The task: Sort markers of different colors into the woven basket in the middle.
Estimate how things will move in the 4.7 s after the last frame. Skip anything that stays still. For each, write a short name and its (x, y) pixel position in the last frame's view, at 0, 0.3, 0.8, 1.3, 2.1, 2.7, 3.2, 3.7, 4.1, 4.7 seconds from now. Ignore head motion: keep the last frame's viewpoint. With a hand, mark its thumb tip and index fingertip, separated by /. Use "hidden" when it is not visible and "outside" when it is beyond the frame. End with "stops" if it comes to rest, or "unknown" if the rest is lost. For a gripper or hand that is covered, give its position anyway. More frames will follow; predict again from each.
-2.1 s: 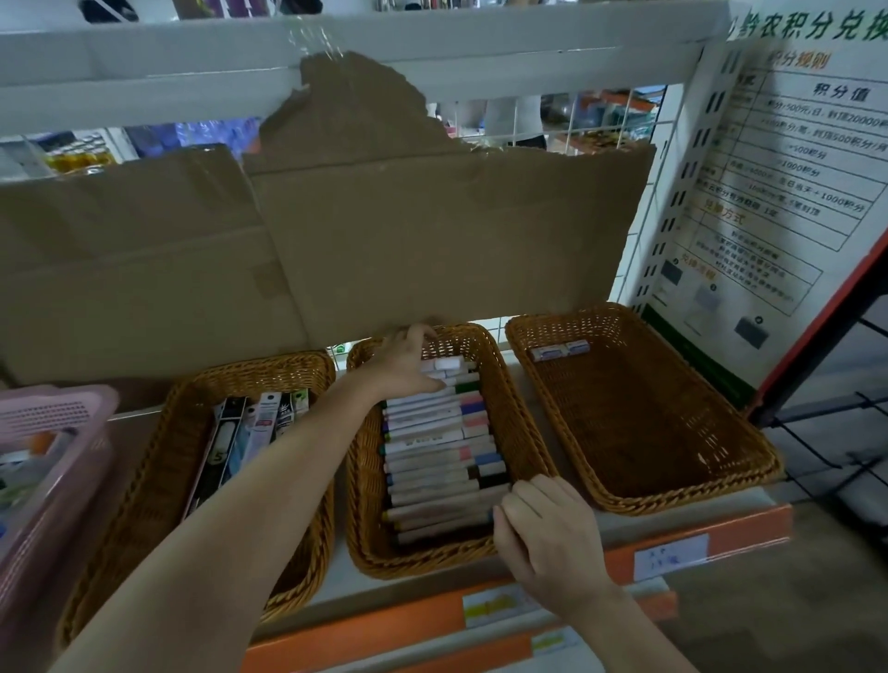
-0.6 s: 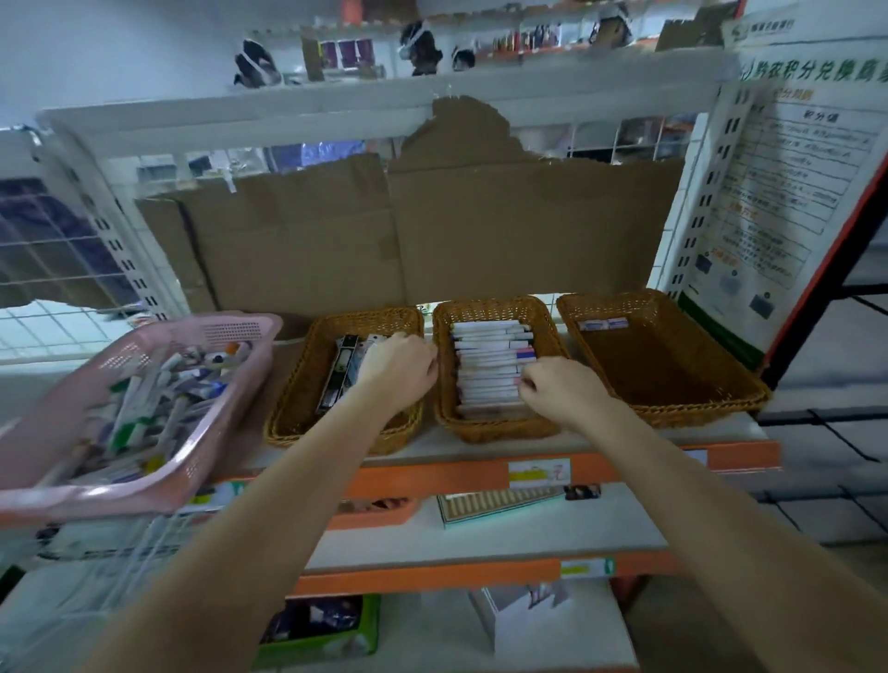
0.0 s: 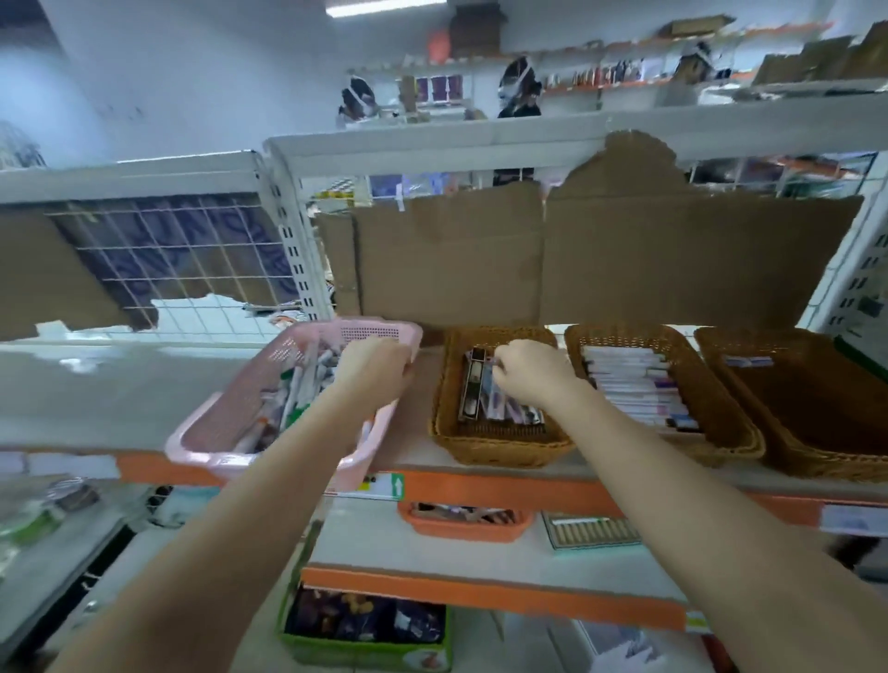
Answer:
white marker with yellow cap: hidden (327, 428) (327, 428) (326, 423) (279, 370) (231, 365) (238, 367) (234, 356) (205, 352) (221, 357)
white marker with green band: hidden hidden hidden hidden hidden hidden (304, 384) (225, 379) (199, 374) (211, 381)
white marker with green cap: hidden hidden (298, 410) (298, 410) (298, 410) (298, 410) (298, 410) (289, 403) (281, 397) (265, 385)
left hand: (410, 357)/(403, 356) (328, 361)/(324, 359) (277, 378)/(274, 386) (281, 393)/(280, 403) (288, 387)/(291, 383) (240, 370)/(246, 380) (246, 370)/(242, 387) (248, 376)/(251, 372) (224, 360)/(210, 389) (250, 388)/(216, 395)
right hand: (497, 357)/(504, 372) (402, 356)/(406, 361) (329, 380)/(342, 386) (321, 423)/(338, 419) (258, 361)/(270, 363) (294, 410)/(313, 414) (325, 376)/(328, 386) (214, 376)/(219, 377) (285, 416)/(307, 421) (266, 364)/(268, 365)

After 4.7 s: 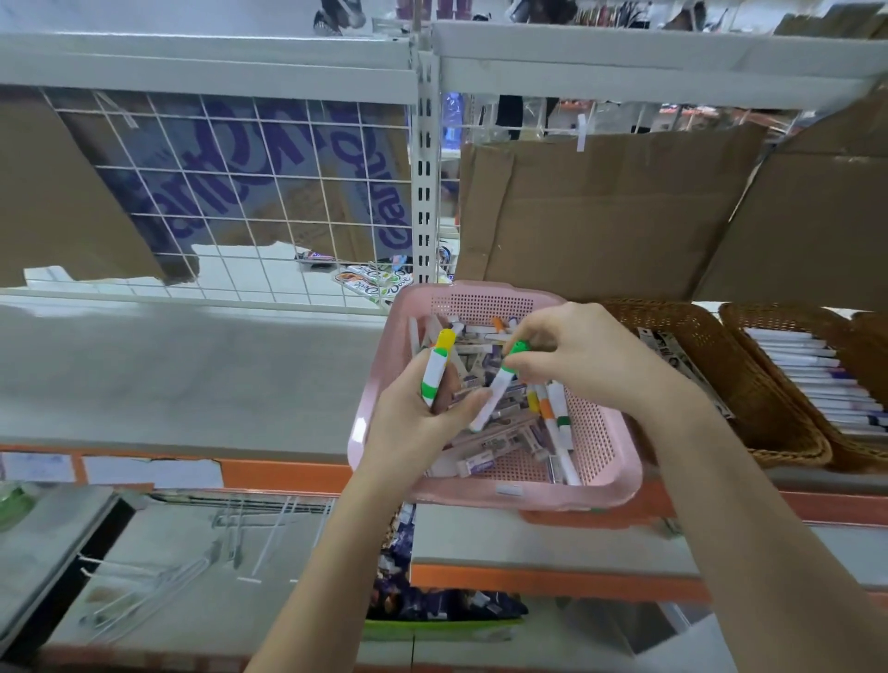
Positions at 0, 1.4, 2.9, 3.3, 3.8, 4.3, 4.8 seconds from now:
white marker with yellow cap: (444, 346) (418, 337) (396, 338) (405, 341) (409, 327) (445, 324) (430, 325)
white marker with green band: (431, 380) (404, 373) (384, 373) (392, 375) (401, 363) (439, 358) (424, 359)
white marker with green cap: (499, 384) (421, 371) (399, 376) (407, 379) (416, 363) (456, 357) (441, 358)
white marker with orange tip: hidden hidden (412, 351) (421, 354) (424, 337) (465, 344) (452, 342)
white marker with orange band: hidden hidden hidden hidden (473, 380) (459, 314) (443, 311)
left hand: (488, 390)/(448, 402) (443, 363)/(454, 369) (431, 360)/(421, 373) (436, 362)/(433, 363) (459, 347)/(450, 359) (482, 352)/(471, 365) (459, 348)/(460, 371)
right hand: (498, 356)/(498, 357) (445, 419)/(456, 406) (408, 426)/(413, 431) (413, 442)/(418, 449) (459, 393)/(460, 391) (473, 410)/(468, 401) (466, 420)/(451, 407)

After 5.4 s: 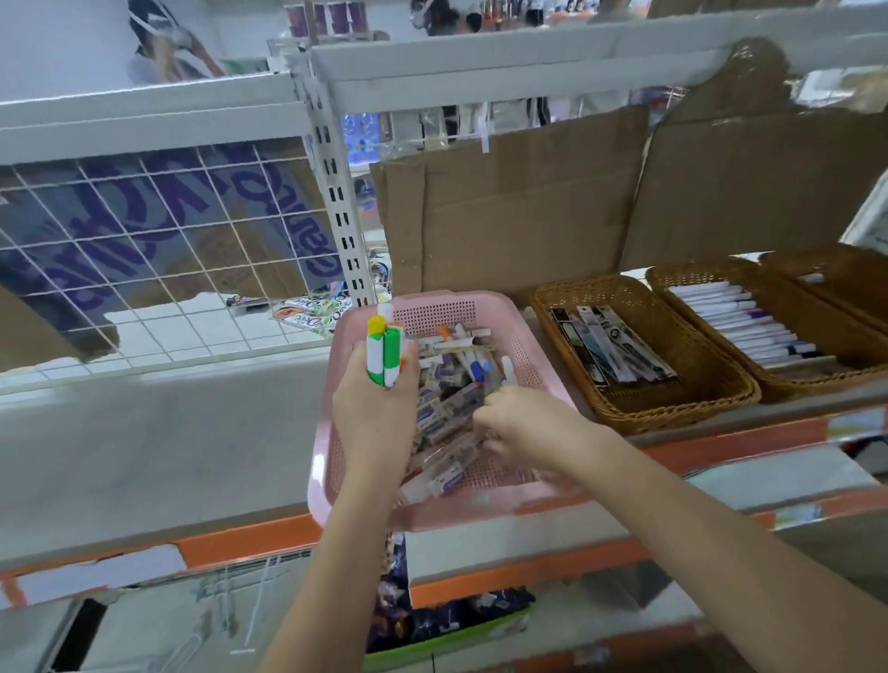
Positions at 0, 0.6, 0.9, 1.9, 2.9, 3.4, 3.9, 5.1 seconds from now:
white marker with yellow cap: (376, 330) (645, 252) (795, 243) (794, 274) (739, 299) (741, 312) stops
white marker with green band: (375, 361) (651, 290) (806, 278) (808, 295) (742, 307) (746, 318) stops
white marker with green cap: (393, 358) (647, 286) (789, 275) (790, 298) (731, 319) (727, 326) (727, 326) hidden
white marker with orange tip: (518, 320) (667, 263) (815, 253) (810, 279) hidden hidden hidden hidden
white marker with orange band: (386, 312) (657, 234) (806, 227) (800, 262) hidden hidden hidden hidden
left hand: (405, 337)/(405, 360) (669, 267)/(673, 302) (815, 257)/(825, 286) (818, 277)/(818, 293) (767, 319)/(718, 294) (738, 303)/(725, 293) (753, 316)/(741, 316) (655, 306)/(625, 310)
right hand: (481, 433)/(478, 429) (738, 335)/(722, 330) (864, 337)/(841, 331) (849, 352)/(830, 356) (875, 343)/(860, 370) (862, 351)/(856, 372) (867, 351)/(860, 370) (725, 293)/(725, 309)

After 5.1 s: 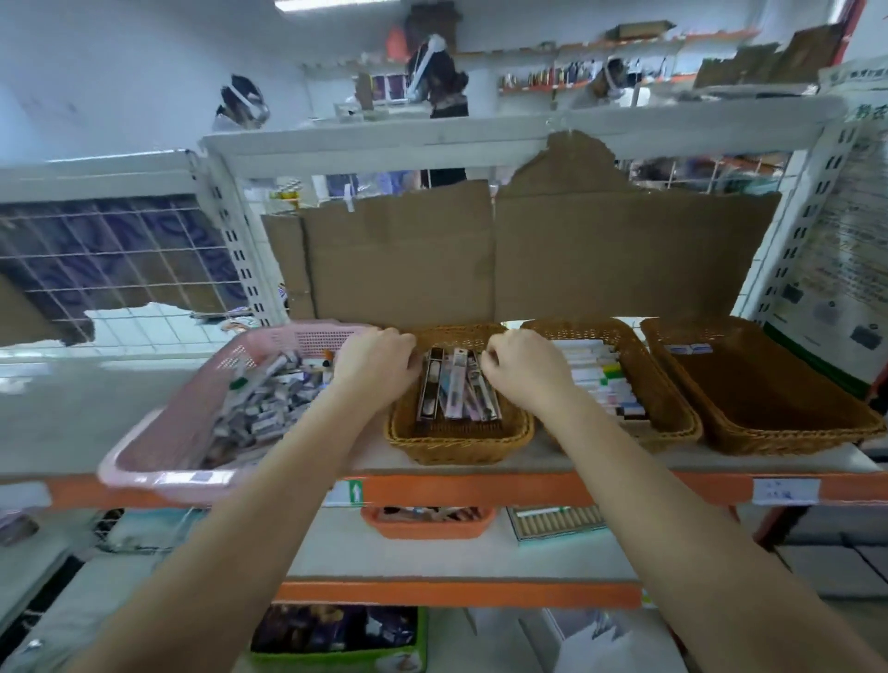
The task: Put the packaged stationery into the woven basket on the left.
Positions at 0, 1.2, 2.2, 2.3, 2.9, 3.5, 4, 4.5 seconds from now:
white refill packet with red label: hidden hidden (267, 405) (270, 391) (261, 342) (184, 346) (151, 327) (147, 324)
left hand: (420, 346)/(406, 348) (230, 372)/(230, 365) (215, 363)/(208, 383) (205, 353)/(197, 377) (197, 354)/(208, 385) (194, 351)/(213, 378) (169, 346)/(158, 393) (163, 344)/(161, 392)
right hand: (483, 342)/(493, 358) (275, 392)/(289, 401) (301, 411)/(304, 412) (296, 403)/(298, 406) (285, 376)/(281, 377) (217, 415)/(226, 405) (302, 422)/(295, 421) (279, 427)/(281, 424)

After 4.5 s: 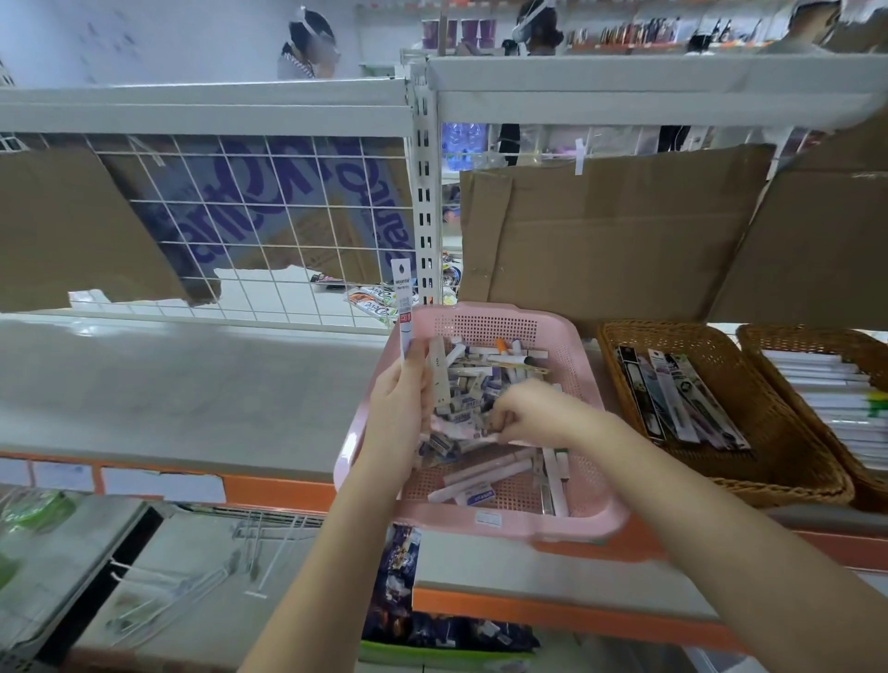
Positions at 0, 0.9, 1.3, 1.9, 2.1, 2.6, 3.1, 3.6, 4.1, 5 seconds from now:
white refill packet with red label: (404, 308) (408, 302) (389, 323) (393, 324) (396, 327) (435, 338) hidden hidden hidden hidden
pink-topped refill packet: (479, 441) (390, 317) (395, 307) (397, 311) (400, 310) (443, 319) (416, 310) (408, 313) (412, 314) (366, 302)
translucent white refill packet: (438, 375) (438, 375) (438, 375) (427, 355) (453, 332) (451, 333) (406, 335) (400, 332) (403, 335) (366, 322)
green and orange refill packet: hidden hidden hidden hidden hidden hidden hidden (499, 360) (489, 335) (380, 312)
left hand: (419, 335)/(423, 399) (428, 336)/(465, 380) (403, 342)/(439, 372) (403, 338)/(434, 376) (432, 355)/(412, 394) (476, 357)/(467, 349) (424, 339)/(438, 390) (417, 339)/(442, 376) (433, 343)/(444, 379) (405, 332)/(421, 373)
right hand: (496, 437)/(490, 431) (456, 387)/(441, 367) (483, 379)/(464, 373) (438, 342)/(441, 342) (455, 312)/(459, 315) (439, 330)/(445, 325) (516, 402)/(508, 399) (531, 360)/(527, 345) (516, 322)/(516, 313) (480, 365)/(474, 364)

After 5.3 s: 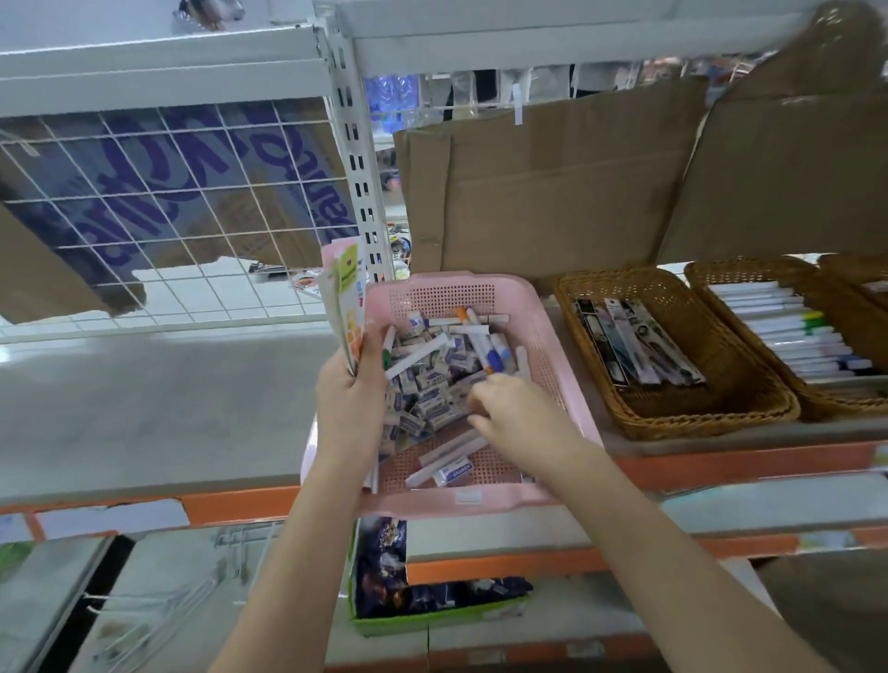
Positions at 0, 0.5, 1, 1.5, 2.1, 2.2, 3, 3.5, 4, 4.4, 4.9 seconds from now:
white refill packet with red label: hidden hidden hidden hidden hidden hidden (770, 256) (795, 248) (695, 306) (639, 322) (665, 324)
pink-topped refill packet: (336, 291) (418, 246) (717, 236) (702, 263) (675, 282) (675, 283) (673, 277) (653, 278) (644, 278) (646, 282) (640, 284)
translucent white refill packet: (333, 314) (445, 279) outside (819, 282) (761, 290) (763, 289) (739, 284) (712, 286) (723, 281) (714, 283) (700, 290)
green and orange refill packet: (350, 301) (426, 255) (723, 245) (706, 272) (677, 289) (677, 288) (690, 270) (716, 272) (657, 317) (617, 328) (639, 335)
left hand: (371, 325)/(382, 371) (446, 287)/(440, 347) (736, 275)/(723, 335) (722, 291)/(726, 325) (701, 315)/(709, 334) (699, 317)/(726, 336) (701, 306)/(692, 344) (662, 308)/(684, 320) (662, 306)/(679, 323) (660, 310)/(682, 329) (645, 315)/(677, 341)
right hand: (466, 407)/(466, 404) (545, 369)/(549, 367) (839, 340)/(817, 337) (776, 364)/(757, 361) (715, 318)/(697, 319) (711, 306)/(691, 293) (678, 292)/(673, 298) (712, 256)/(711, 249) (649, 302)/(649, 300) (607, 308)/(611, 316) (636, 301)/(628, 307)

